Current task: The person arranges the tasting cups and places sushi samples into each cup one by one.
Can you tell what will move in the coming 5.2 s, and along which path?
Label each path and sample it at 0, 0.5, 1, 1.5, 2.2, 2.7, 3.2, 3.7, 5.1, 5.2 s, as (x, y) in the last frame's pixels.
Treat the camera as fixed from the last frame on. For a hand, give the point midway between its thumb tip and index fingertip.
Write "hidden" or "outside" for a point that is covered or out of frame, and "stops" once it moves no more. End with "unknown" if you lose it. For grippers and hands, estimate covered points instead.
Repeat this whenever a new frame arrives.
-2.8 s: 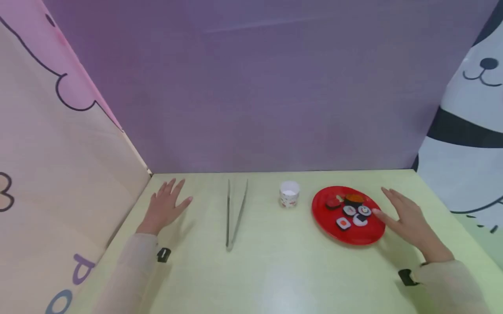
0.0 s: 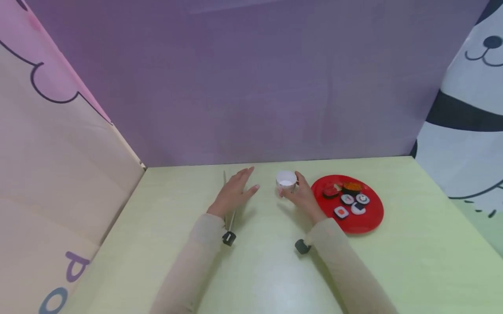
white patterned paper cup: (286, 182) (286, 182) (286, 182) (288, 182) (290, 181) (290, 182) (290, 181) (290, 180) (265, 182) (266, 183)
left hand: (257, 176) (270, 175) (279, 178) (287, 184) (286, 187) (289, 188) (289, 186) (288, 183) (266, 180) (266, 182)

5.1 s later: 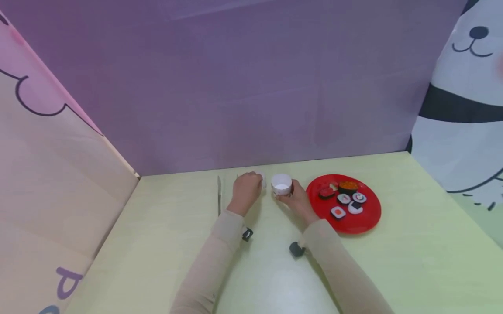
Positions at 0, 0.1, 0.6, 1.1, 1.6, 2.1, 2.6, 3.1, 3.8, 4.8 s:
white patterned paper cup: (281, 183) (281, 183) (281, 183) (281, 183) (281, 183) (285, 184) (285, 184) (284, 183) (279, 176) (263, 186)
left hand: (260, 183) (260, 185) (261, 191) (266, 187) (277, 186) (282, 189) (281, 189) (279, 185) (275, 180) (263, 189)

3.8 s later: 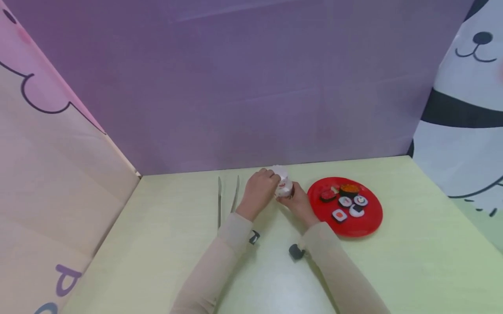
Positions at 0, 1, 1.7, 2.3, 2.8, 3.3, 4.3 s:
white patterned paper cup: (281, 178) (265, 187) (260, 198) (258, 205) (258, 206) (256, 204) (251, 201)
left hand: (276, 182) (265, 190) (261, 203) (260, 210) (261, 210) (267, 200) (283, 194)

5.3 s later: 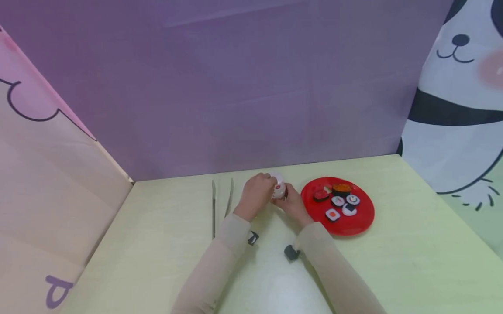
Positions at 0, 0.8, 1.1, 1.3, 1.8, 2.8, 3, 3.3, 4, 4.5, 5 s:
white patterned paper cup: (277, 184) (273, 194) (270, 200) (269, 205) (272, 218) stops
white patterned paper cup: hidden hidden (276, 189) (276, 189) (276, 189) (276, 189) (276, 189) (276, 189) (279, 189) (275, 187) (264, 190)
left hand: (273, 187) (270, 197) (269, 204) (269, 208) (268, 221) (273, 205) (272, 198) (274, 196) (275, 199) (273, 196) (261, 195)

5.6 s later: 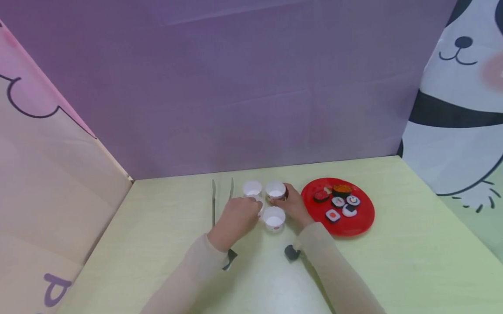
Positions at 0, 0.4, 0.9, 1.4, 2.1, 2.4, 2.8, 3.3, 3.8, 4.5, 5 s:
white patterned paper cup: (255, 208) (250, 221) (249, 227) stops
white patterned paper cup: (275, 190) (275, 190) (275, 190) (275, 190) (275, 190) (279, 189) (280, 190) (280, 190) (280, 188) (275, 190) (273, 210)
left hand: (258, 213) (256, 223) (254, 231) (256, 231) (273, 198) (278, 195) (279, 195) (278, 194) (277, 193) (269, 196) (269, 218)

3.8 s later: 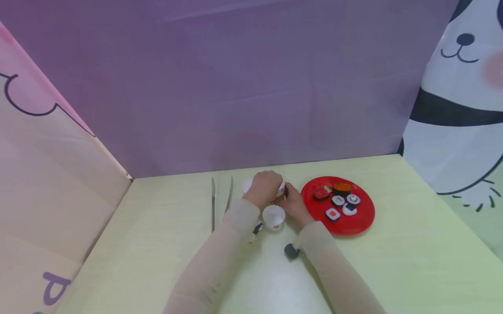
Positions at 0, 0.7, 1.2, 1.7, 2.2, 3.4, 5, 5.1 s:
white patterned paper cup: (280, 187) (275, 189) (273, 209) (272, 224) (273, 232) stops
left hand: (277, 192) (269, 196) (269, 217) (270, 235) (272, 242) (274, 240) (221, 205) (221, 207)
right hand: (277, 191) (277, 191) (279, 191) (276, 192) (276, 191) (276, 187) (339, 172) (347, 172)

